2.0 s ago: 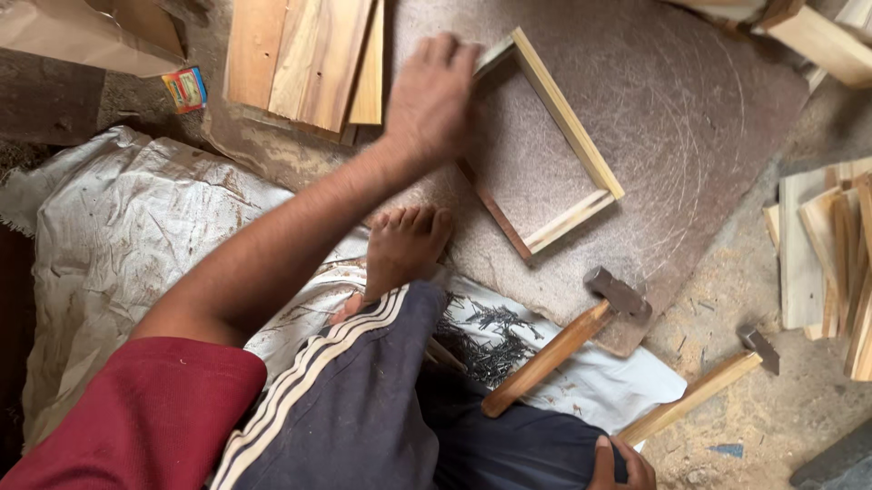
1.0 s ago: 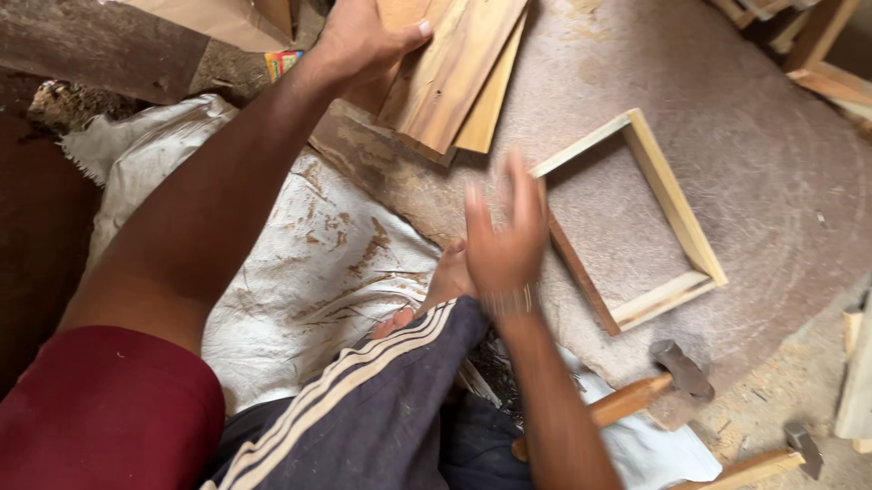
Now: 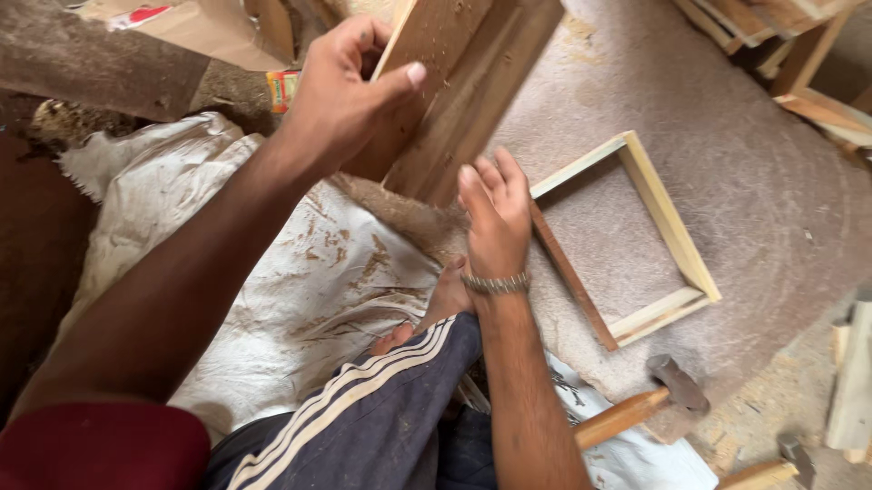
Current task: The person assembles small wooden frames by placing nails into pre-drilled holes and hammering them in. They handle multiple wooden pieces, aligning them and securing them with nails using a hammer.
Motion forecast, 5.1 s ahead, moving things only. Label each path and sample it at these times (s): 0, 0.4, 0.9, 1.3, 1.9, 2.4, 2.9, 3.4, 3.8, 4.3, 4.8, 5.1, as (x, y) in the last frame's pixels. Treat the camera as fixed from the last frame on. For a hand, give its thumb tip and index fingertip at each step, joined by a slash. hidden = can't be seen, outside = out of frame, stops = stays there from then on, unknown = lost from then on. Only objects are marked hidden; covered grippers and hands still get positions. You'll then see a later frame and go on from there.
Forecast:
brown three-plank wooden panel: (439, 88) (509, 177) (541, 253) (544, 277) (581, 304) (578, 304) (797, 277) (622, 231) (613, 243) (610, 245) (610, 236) (611, 231)
left hand: (422, 72)/(416, 56) (540, 143)/(605, 115) (535, 175)/(625, 179) (545, 192)/(630, 231) (542, 219)/(546, 228) (537, 210)/(558, 217) (666, 169)/(686, 167) (569, 162)/(567, 133) (537, 190)/(523, 181) (524, 204)/(519, 168) (542, 153)/(538, 135) (560, 133)/(543, 151)
right hand: (470, 173)/(495, 147) (505, 303)/(517, 274) (623, 377)/(670, 358) (644, 363)/(629, 328) (664, 390)/(645, 359) (662, 390)/(646, 362) outside (590, 337)/(692, 343) (583, 331)/(694, 317) (586, 319)/(685, 304) (594, 320)/(654, 306) (601, 321)/(655, 308)

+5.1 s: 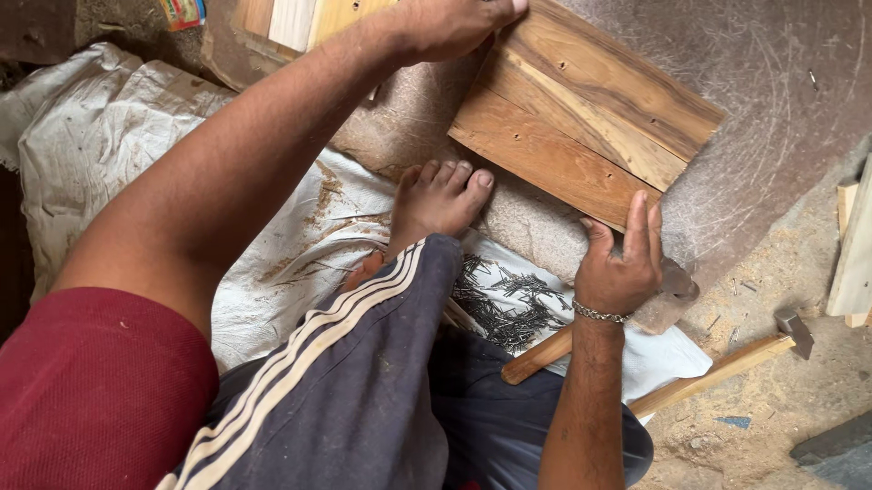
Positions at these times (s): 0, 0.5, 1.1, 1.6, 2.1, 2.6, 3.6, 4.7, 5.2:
brown three-plank wooden panel: (586, 112) (586, 112) (549, 114) (531, 101) (570, 106) stops
left hand: outside/(504, 31) (519, 7)/(500, 30) outside (425, 16)/(413, 8) (462, 72)/(463, 42) (456, 286)/(478, 290) (609, 168)/(612, 165) (665, 83)/(669, 75) (665, 74)/(678, 64)
right hand: (587, 218)/(642, 193) (593, 221)/(646, 193) (554, 208)/(616, 195) (519, 199)/(591, 189) (564, 271)/(616, 261) (576, 321)/(601, 315) (685, 115)/(680, 100) (672, 118)/(678, 94) (674, 158)/(725, 123)

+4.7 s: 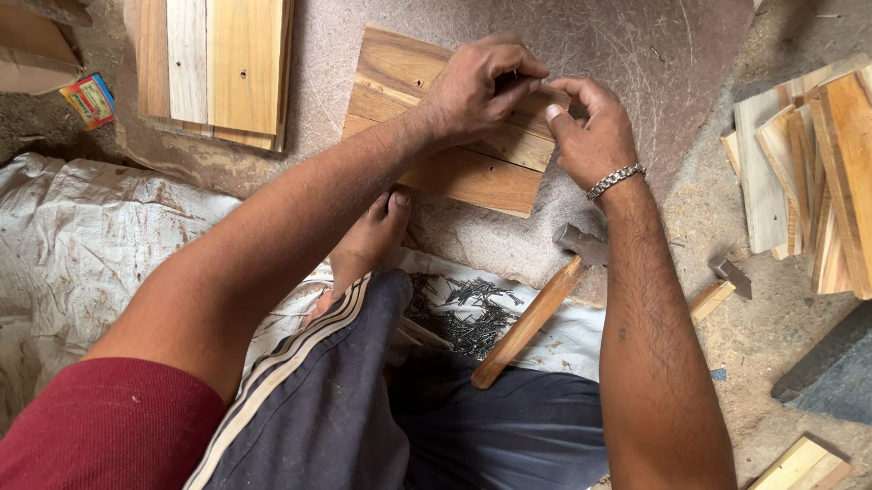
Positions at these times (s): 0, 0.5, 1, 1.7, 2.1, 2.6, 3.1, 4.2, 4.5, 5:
brown three-plank wooden panel: (455, 120) (455, 120) (455, 120) (455, 120) (455, 120) (455, 120) (455, 120) (446, 116) (419, 116) (423, 115)
large hammer with brown wooden handle: (537, 312) (537, 312) (542, 317) (569, 164) (560, 160) (632, 180) outside (573, 274) stops
left hand: (536, 83)/(537, 76) (534, 76)/(542, 65) (534, 78)/(544, 69) (536, 77)/outside (537, 77)/outside (518, 68)/outside (519, 61)/outside (435, 11)/(433, 10) (438, 6)/(434, 7) (443, 8)/(439, 9)
right hand: (552, 111)/(554, 90) (566, 145)/(599, 106) (519, 334)/(519, 315) (547, 223)/(598, 174) (542, 217)/(590, 172) (569, 221)/(637, 188) (706, 265)/(852, 279) (439, 194)/(446, 170) (401, 164)/(403, 143) (405, 164)/(408, 143)

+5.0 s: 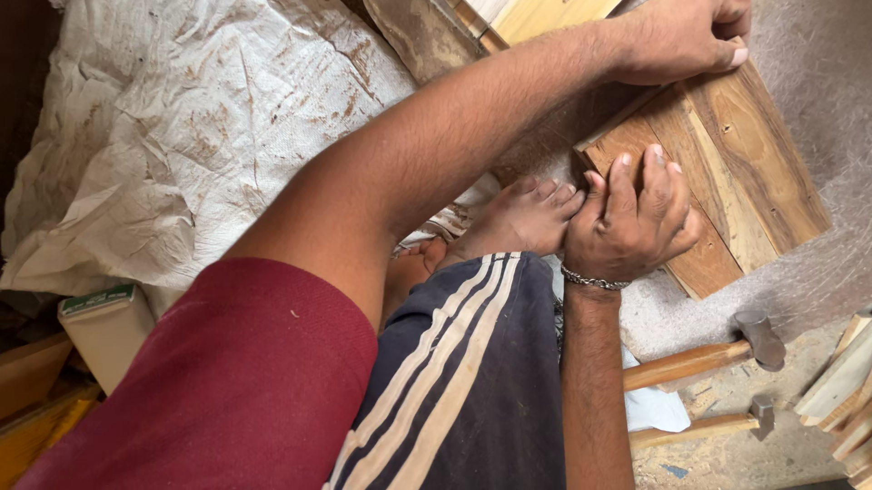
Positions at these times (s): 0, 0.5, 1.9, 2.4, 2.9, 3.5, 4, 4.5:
right hand: (598, 177)/(621, 162) (598, 177)/(621, 162) (609, 182)/(609, 164) (610, 183)/(606, 163) (603, 173)/(612, 160) (599, 191)/(628, 158) (613, 185)/(611, 161) (580, 194)/(641, 141)

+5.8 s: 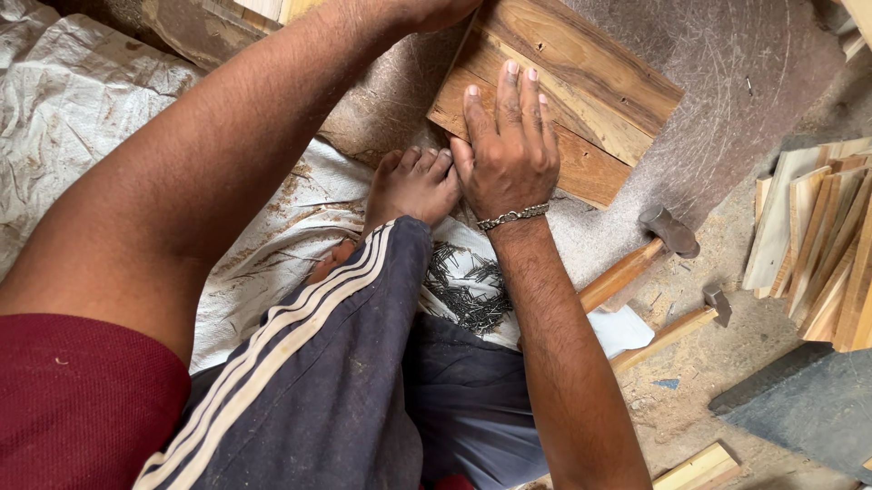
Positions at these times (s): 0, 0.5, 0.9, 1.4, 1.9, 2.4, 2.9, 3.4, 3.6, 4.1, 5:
large hammer with brown wooden handle: (610, 282) (610, 282) (610, 282) (610, 282) (610, 282) (610, 282) (610, 282) (597, 291) (629, 272) (695, 216) (773, 269)
small dark nail: hidden hidden hidden hidden hidden (608, 114) hidden hidden hidden (639, 112) hidden
left hand: (473, 216)/(458, 213) (498, 118)/(480, 122) unknown
right hand: (453, 138)/(471, 89) (451, 134)/(470, 88) (447, 141)/(468, 95) (551, 312)/(583, 306) (575, 297)/(608, 292) (610, 120)/(616, 117) (597, 253)/(613, 246) (561, 311)/(558, 286) (576, 302)/(606, 286) (620, 278)/(671, 255) (663, 292)/(731, 288)

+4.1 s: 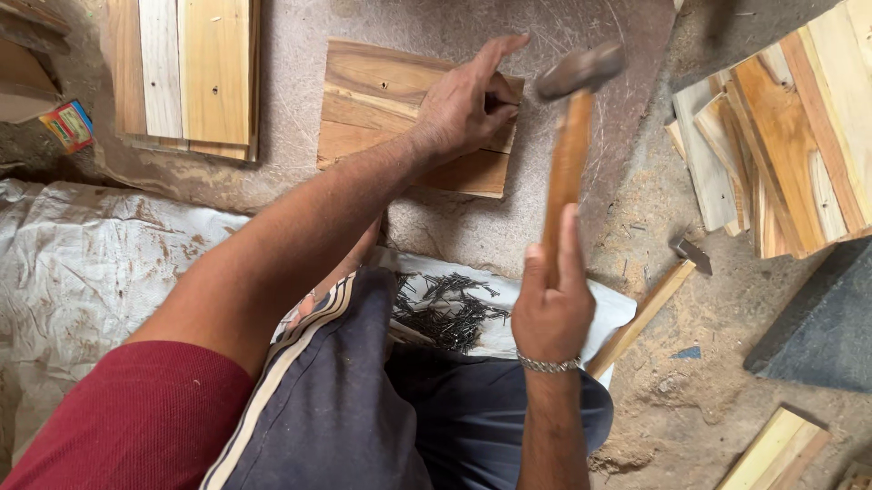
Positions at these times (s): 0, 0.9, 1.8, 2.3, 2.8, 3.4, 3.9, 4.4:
large hammer with brown wooden handle: (567, 171) (634, 191) (637, 238) (548, 263) (535, 262) (543, 262) stops
small dark nail: hidden hidden hidden hidden hidden (479, 150) (509, 139) hidden
left hand: (513, 111)/(520, 38) (490, 87)/(501, 27) (493, 81)/(499, 43) (451, 323)/(457, 310) (424, 316)/(436, 309) (477, 162)/(481, 158) (501, 132)/(505, 129) (504, 131)/(507, 130)
right hand: (537, 251)/(575, 214) (570, 249)/(621, 223) (558, 282)/(609, 267) (520, 286)/(539, 266) (505, 285)/(538, 269) (527, 202)/(535, 189) (507, 151)/(510, 147) (515, 293)/(515, 287)

